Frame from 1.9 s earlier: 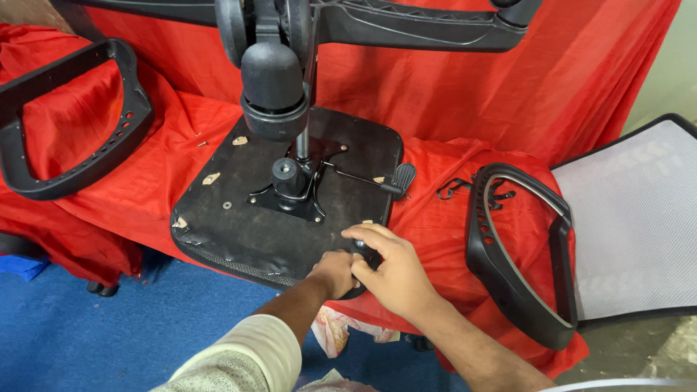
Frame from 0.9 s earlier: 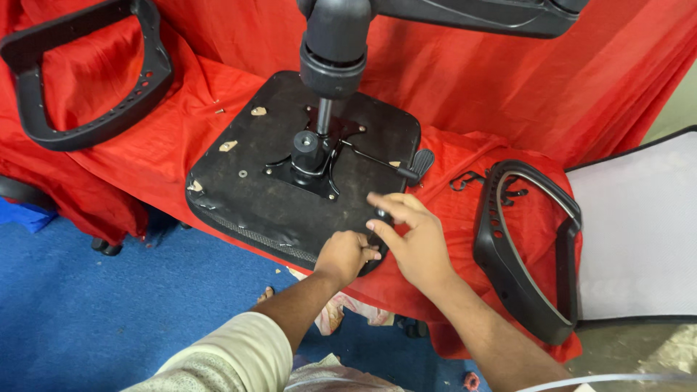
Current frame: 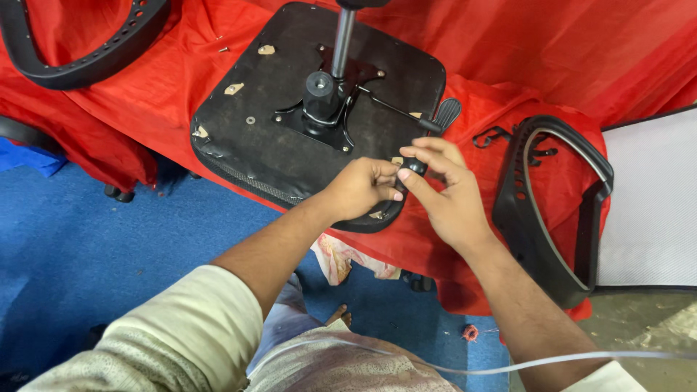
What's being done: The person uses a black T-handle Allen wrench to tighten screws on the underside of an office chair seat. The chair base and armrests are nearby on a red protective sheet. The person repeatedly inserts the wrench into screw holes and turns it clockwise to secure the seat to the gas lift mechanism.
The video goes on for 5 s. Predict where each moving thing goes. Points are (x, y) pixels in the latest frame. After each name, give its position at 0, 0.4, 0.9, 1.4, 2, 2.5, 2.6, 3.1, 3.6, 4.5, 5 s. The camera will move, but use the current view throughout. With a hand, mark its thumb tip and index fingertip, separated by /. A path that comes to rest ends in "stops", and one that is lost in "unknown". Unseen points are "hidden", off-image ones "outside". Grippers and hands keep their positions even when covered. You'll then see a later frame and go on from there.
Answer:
black-handled Allen wrench: (409, 173) (409, 170) (411, 175) (405, 186) (411, 186) (405, 192) (407, 194) (401, 195) (403, 193) (395, 181) (406, 174)
left hand: (403, 197)/(409, 186) (401, 199)/(410, 182) (410, 205)/(397, 184) (410, 216)/(394, 198) (404, 214)/(398, 198) (396, 214)/(393, 201) (396, 219)/(391, 203) (399, 222)/(389, 208) (402, 221)/(390, 208) (366, 213)/(377, 204) (361, 215)/(373, 211)
right hand: (405, 176)/(403, 151) (412, 175)/(405, 147) (409, 182)/(406, 153) (395, 194)/(397, 166) (404, 190)/(403, 162) (400, 204)/(399, 173) (400, 202)/(397, 179) (392, 204)/(394, 177) (395, 204)/(395, 174) (389, 183)/(386, 150) (400, 172)/(403, 135)

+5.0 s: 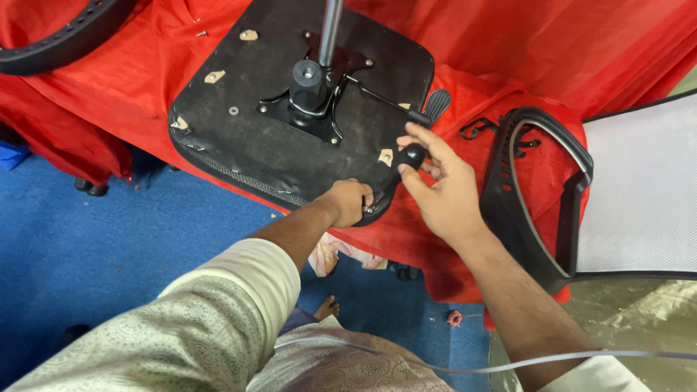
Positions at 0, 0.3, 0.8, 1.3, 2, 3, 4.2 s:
left hand: (356, 208)/(368, 205) (350, 210)/(368, 205) (351, 210)/(372, 205) (353, 210)/(371, 204) (354, 211)/(377, 202) (352, 209)/(370, 202) (357, 211)/(381, 201)
right hand: (401, 168)/(404, 129) (402, 172)/(403, 150) (398, 175)/(397, 151) (396, 178)/(391, 150) (409, 172)/(401, 146) (411, 177)/(403, 149) (397, 172)/(397, 150)

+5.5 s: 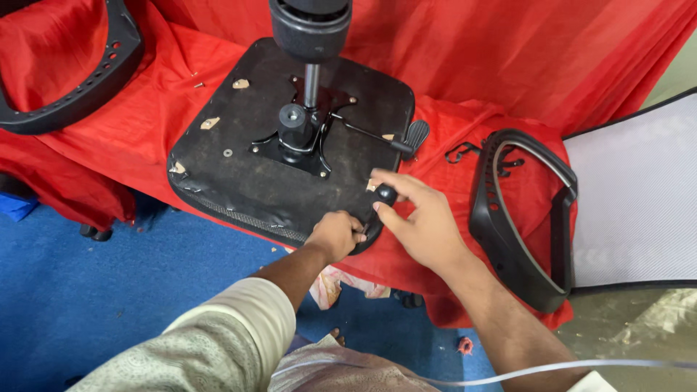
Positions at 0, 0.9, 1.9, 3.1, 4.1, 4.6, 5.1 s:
black-handled Allen wrench: (380, 203) (379, 216) (388, 218) (372, 219) (373, 222) (380, 224) (374, 223)
left hand: (363, 238)/(363, 231) (367, 242)/(365, 239) (375, 242)/(371, 245) (359, 242)/(367, 240) (361, 244)/(366, 242) (370, 253)/(366, 245) (366, 248)/(367, 245)
right hand: (377, 209)/(374, 175) (370, 222)/(366, 199) (382, 220)/(376, 196) (368, 221)/(366, 195) (372, 227)/(363, 196) (385, 232)/(372, 205) (381, 225)/(367, 196)

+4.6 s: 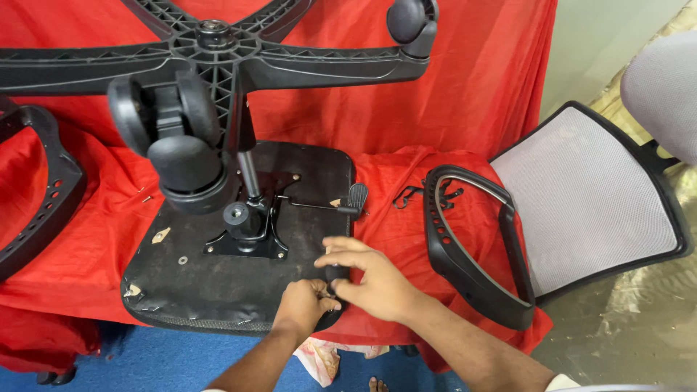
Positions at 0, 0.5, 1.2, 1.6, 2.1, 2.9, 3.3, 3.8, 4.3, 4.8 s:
black-handled Allen wrench: (335, 277) (329, 277) (332, 279) (331, 284) (341, 272) (345, 262) (344, 253) (339, 250) (340, 251) (340, 257)
left hand: (337, 305)/(331, 297) (332, 300)/(334, 296) (337, 303)/(332, 298) (327, 299)/(331, 301) (340, 307)/(331, 300) (337, 299)/(337, 292) (340, 294)/(340, 286) (339, 284)/(340, 282) (346, 292)/(338, 285) (340, 290)/(336, 289)
right hand: (336, 287)/(317, 264) (327, 283)/(307, 260) (322, 289)/(315, 269) (328, 291)/(312, 272) (337, 283)/(321, 256) (338, 272)/(328, 249) (336, 266)/(327, 248) (334, 262)/(325, 242) (332, 262)/(326, 243) (332, 270)/(324, 251)

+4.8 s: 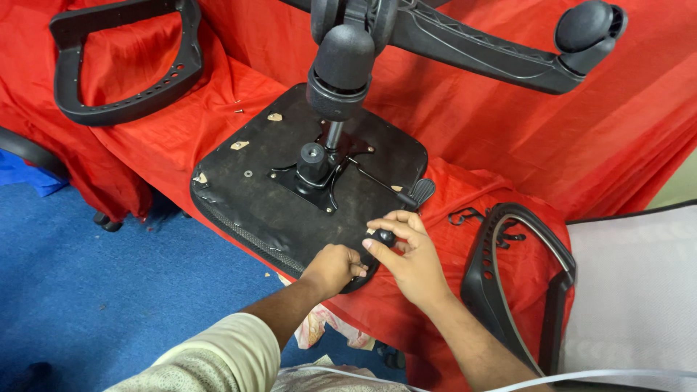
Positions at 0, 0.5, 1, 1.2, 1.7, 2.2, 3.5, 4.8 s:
black-handled Allen wrench: (379, 242) (378, 244) (380, 243) (382, 245) (371, 253) (365, 257) (359, 257) (364, 252)
left hand: (362, 273)/(359, 270) (377, 269)/(382, 251) (381, 265)/(387, 250) (378, 271)/(374, 254) (342, 284)/(353, 276) (338, 282)/(347, 275) (340, 279)/(352, 273) (346, 273)/(347, 274)
right hand: (370, 246)/(370, 226) (375, 247)/(373, 226) (379, 250)/(374, 225) (372, 251)/(373, 226) (360, 259)/(362, 238) (350, 260)/(353, 240) (356, 259)/(348, 231) (347, 253)/(350, 235)

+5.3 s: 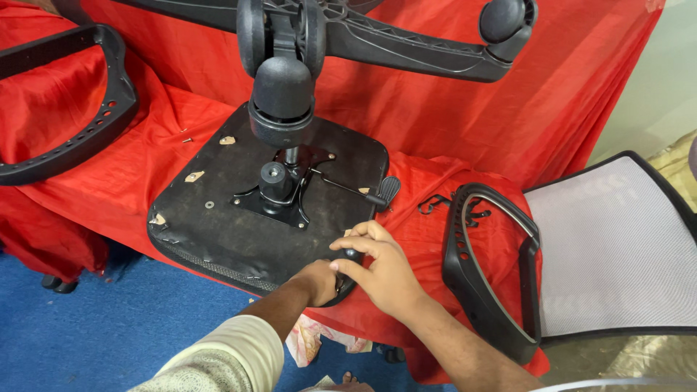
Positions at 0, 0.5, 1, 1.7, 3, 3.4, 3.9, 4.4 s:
right hand: (335, 268)/(333, 247) (331, 271)/(330, 252) (335, 272)/(335, 250) (344, 269)/(339, 243) (344, 262)/(337, 234) (345, 262)/(340, 234) (340, 267)/(333, 240) (342, 268)/(335, 239)

